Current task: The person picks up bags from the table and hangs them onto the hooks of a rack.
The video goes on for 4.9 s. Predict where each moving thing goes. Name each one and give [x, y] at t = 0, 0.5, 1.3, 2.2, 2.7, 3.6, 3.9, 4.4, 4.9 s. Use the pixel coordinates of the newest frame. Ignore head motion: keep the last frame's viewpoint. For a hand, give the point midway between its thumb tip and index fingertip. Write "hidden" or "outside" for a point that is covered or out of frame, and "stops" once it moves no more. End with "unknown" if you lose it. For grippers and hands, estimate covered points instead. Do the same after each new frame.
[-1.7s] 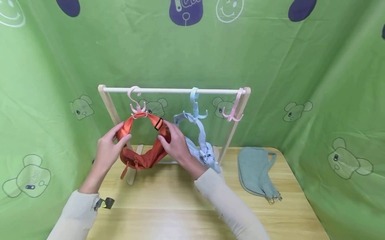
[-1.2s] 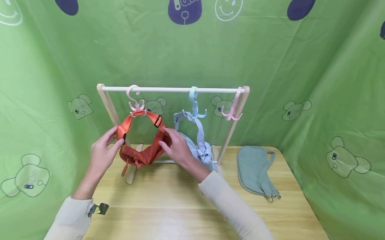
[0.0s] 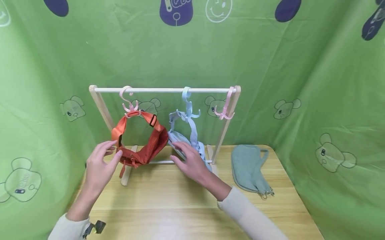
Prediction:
left hand: [129, 146] [142, 152] [157, 159] [171, 166] [178, 170] [189, 177] [193, 178] [200, 181] [205, 184]
right hand: [181, 149] [189, 156] [202, 165] [215, 170] [223, 171] [239, 170] [244, 171] [251, 172] [257, 173]

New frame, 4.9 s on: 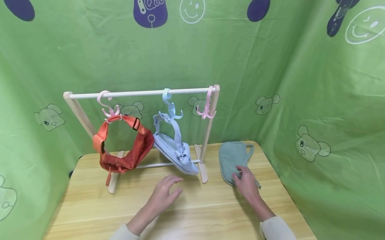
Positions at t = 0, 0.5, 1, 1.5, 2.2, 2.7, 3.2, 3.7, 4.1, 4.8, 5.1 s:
green shoulder bag: [233, 162] [233, 162] [233, 163] [233, 163] [234, 163] [235, 164] [233, 167] [231, 171] [234, 176] [236, 183] [231, 184]
left hand: [192, 183] [195, 185] [200, 188] [208, 190] [220, 189] [225, 189] [231, 189] [237, 188] [240, 186] [242, 177] [241, 172]
right hand: [244, 169] [248, 169] [252, 172] [252, 178] [254, 179] [254, 182] [248, 185] [244, 189] [240, 191] [241, 179] [244, 175]

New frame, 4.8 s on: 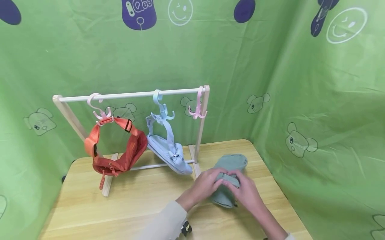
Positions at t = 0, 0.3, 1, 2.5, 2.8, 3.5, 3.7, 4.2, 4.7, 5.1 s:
green shoulder bag: [227, 180] [222, 182] [222, 182] [207, 178] [204, 171] [201, 162] [203, 159] [202, 153] [200, 150] [198, 151]
left hand: [235, 174] [233, 170] [227, 163] [211, 142] [209, 133] [204, 122] [204, 118] [202, 112] [200, 110] [199, 111]
right hand: [234, 177] [237, 173] [236, 167] [233, 142] [230, 134] [226, 122] [225, 118] [224, 111] [221, 108] [219, 108]

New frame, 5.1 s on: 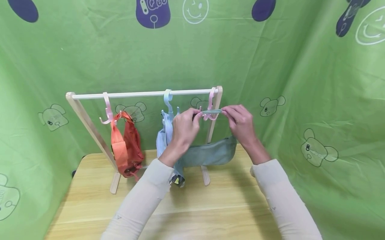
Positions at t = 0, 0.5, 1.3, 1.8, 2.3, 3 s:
green shoulder bag: [208, 154] [206, 157] [201, 162] [200, 163] [200, 163] [201, 167]
left hand: [210, 113] [210, 115] [210, 119] [211, 123] [210, 125] [202, 131]
right hand: [232, 110] [230, 115] [226, 121] [225, 123] [225, 126] [230, 134]

